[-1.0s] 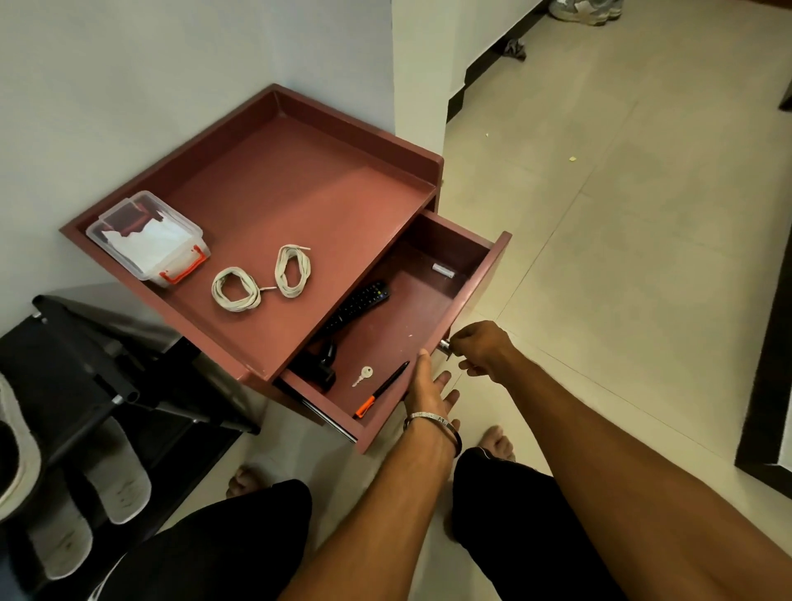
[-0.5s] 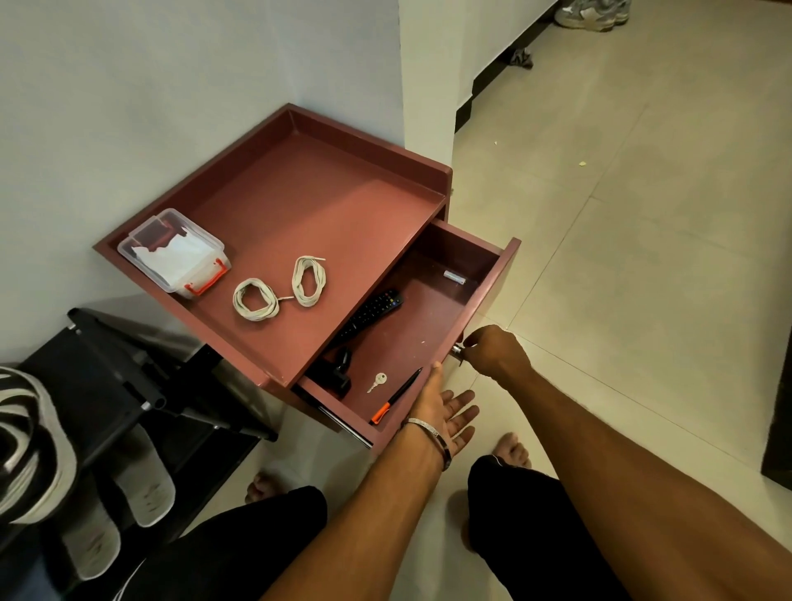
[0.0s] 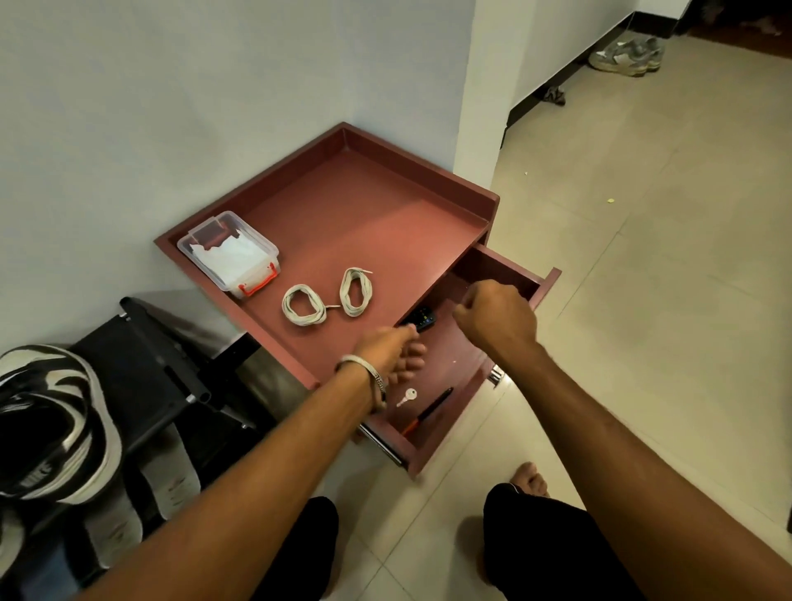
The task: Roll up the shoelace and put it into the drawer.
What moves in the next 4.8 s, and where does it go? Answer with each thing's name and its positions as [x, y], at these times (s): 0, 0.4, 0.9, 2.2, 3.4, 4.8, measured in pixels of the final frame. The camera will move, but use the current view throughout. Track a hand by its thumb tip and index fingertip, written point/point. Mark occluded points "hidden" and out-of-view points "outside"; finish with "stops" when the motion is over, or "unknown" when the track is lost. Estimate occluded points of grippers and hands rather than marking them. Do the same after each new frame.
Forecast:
coiled white shoelace: [355, 291] [355, 291] [361, 293] [427, 365] [414, 355] [414, 382]
left hand: [413, 327]/[418, 339] [334, 272]/[338, 283] [352, 274]/[330, 284] [424, 361]/[419, 370] [416, 358]/[412, 356] [288, 291]/[269, 296]
right hand: [464, 306]/[468, 314] [367, 260]/[374, 254] [370, 279]/[369, 277] [428, 349]/[431, 352] [418, 353]/[431, 343] [309, 296]/[325, 296]

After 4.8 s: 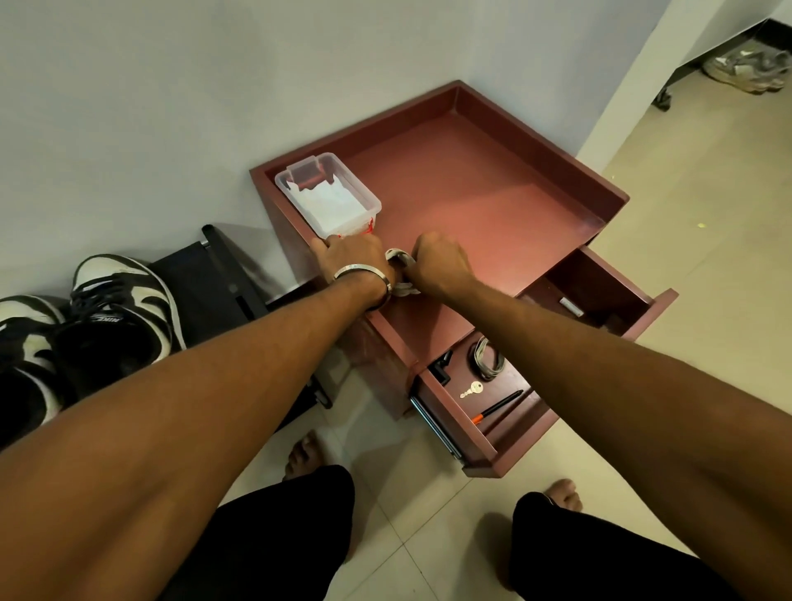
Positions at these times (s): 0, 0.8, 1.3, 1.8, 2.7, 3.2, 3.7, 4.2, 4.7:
red-brown wooden drawer: [535, 359] [535, 359] [535, 359] [535, 359] [535, 359] [535, 359] [536, 352] [510, 316] [499, 313]
coiled white shoelace: [400, 271] [474, 300] [514, 329] [492, 353] [499, 361] [486, 399] [486, 399] hidden hidden
left hand: [385, 255]/[364, 255] [463, 292]/[442, 287] [502, 339]/[493, 340] [483, 374]/[472, 368] [490, 380]/[483, 380] [569, 426]/[577, 441] [565, 436]/[571, 434] [495, 366]/[507, 367] [485, 360]/[488, 354]
right hand: [404, 265]/[418, 268] [467, 288]/[491, 300] [517, 341]/[526, 346] [497, 368]/[503, 362] [503, 373]/[507, 373] [569, 405]/[569, 414] [570, 413]/[556, 405] [498, 356]/[493, 335] [486, 350]/[476, 327]

